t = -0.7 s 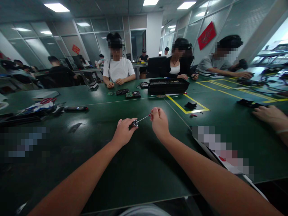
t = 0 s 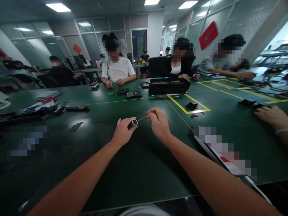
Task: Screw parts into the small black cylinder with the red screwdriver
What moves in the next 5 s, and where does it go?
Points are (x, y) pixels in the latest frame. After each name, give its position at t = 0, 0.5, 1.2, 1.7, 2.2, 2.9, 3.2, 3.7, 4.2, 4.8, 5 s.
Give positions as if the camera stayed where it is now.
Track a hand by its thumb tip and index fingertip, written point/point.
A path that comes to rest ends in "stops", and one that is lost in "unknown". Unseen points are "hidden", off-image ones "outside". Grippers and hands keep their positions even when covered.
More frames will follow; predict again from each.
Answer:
red screwdriver: (146, 117) (146, 118) (149, 116) (146, 117) (146, 118) (152, 115) (148, 116) (148, 116) (147, 117) (150, 114) (151, 114)
small black cylinder: (134, 123) (133, 123) (135, 124) (134, 123) (133, 124) (135, 125) (136, 125) (136, 126) (136, 126) (133, 124) (139, 128)
left hand: (136, 126)/(137, 119) (136, 126)/(136, 119) (137, 127)/(139, 119) (136, 126)/(137, 119) (136, 127)/(137, 119) (137, 127)/(138, 120) (137, 128)/(139, 120) (139, 128)/(139, 119) (139, 129)/(140, 119) (136, 126)/(137, 118) (145, 133)/(144, 127)
right hand: (149, 111)/(147, 115) (149, 110)/(145, 111) (153, 108)/(150, 112) (149, 112)/(148, 112) (150, 109)/(146, 114) (157, 107)/(154, 111) (151, 109)/(149, 113) (150, 110)/(149, 113) (149, 111)/(148, 113) (154, 108)/(152, 110) (154, 108)/(152, 110)

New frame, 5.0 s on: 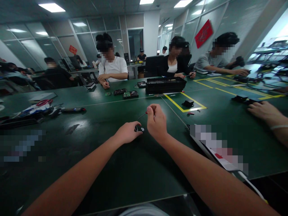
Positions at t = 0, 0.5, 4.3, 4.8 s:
red screwdriver: (146, 113) (145, 113) (143, 116) (141, 116)
small black cylinder: (136, 128) (128, 126) hidden hidden
small black cylinder: hidden hidden (81, 135) (128, 123)
left hand: (141, 133)/(141, 127) (137, 126)/(135, 129) (84, 132)/(88, 127) (130, 125)/(132, 120)
right hand: (149, 107)/(147, 110) (149, 108)/(147, 110) (141, 111)/(140, 112) (143, 111)/(142, 113)

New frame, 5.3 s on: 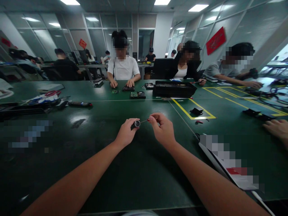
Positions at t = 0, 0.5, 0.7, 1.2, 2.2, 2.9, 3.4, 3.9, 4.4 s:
red screwdriver: (148, 121) (148, 119) (148, 120) (149, 122) (149, 121) (150, 122) (151, 122) (156, 121) (154, 118)
right hand: (150, 117)/(149, 118) (150, 116)/(150, 117) (151, 116)/(150, 117) (151, 116)/(149, 120) (154, 116)/(151, 114) (153, 115)/(151, 114) (155, 114)/(150, 116) (163, 112)/(158, 117) (159, 112)/(156, 115)

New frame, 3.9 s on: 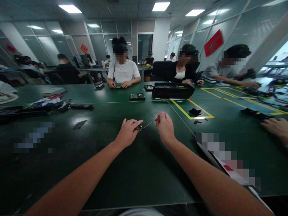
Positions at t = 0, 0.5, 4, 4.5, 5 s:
right hand: (161, 112)/(157, 117) (157, 112)/(155, 115) (155, 113)/(152, 115) stops

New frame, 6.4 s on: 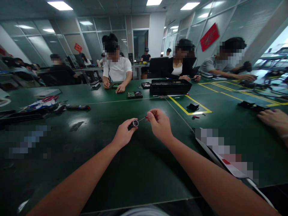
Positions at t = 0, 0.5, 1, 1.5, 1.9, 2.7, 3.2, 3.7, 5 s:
red screwdriver: (146, 118) (146, 118) (146, 119) (148, 120) (150, 120) (151, 117) (148, 117) (150, 117) (151, 110)
right hand: (148, 113)/(147, 115) (148, 112)/(147, 114) (148, 112)/(145, 118) (150, 111)/(146, 113) (152, 110)/(148, 111) (156, 109)/(153, 113) (150, 111)/(149, 114) (152, 110)/(151, 114) (153, 109)/(151, 106)

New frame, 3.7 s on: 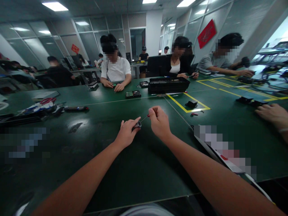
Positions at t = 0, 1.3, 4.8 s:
red screwdriver: (148, 116) (149, 109) (148, 109)
right hand: (150, 109)/(149, 113) (150, 108)/(148, 105) (149, 109)/(147, 108)

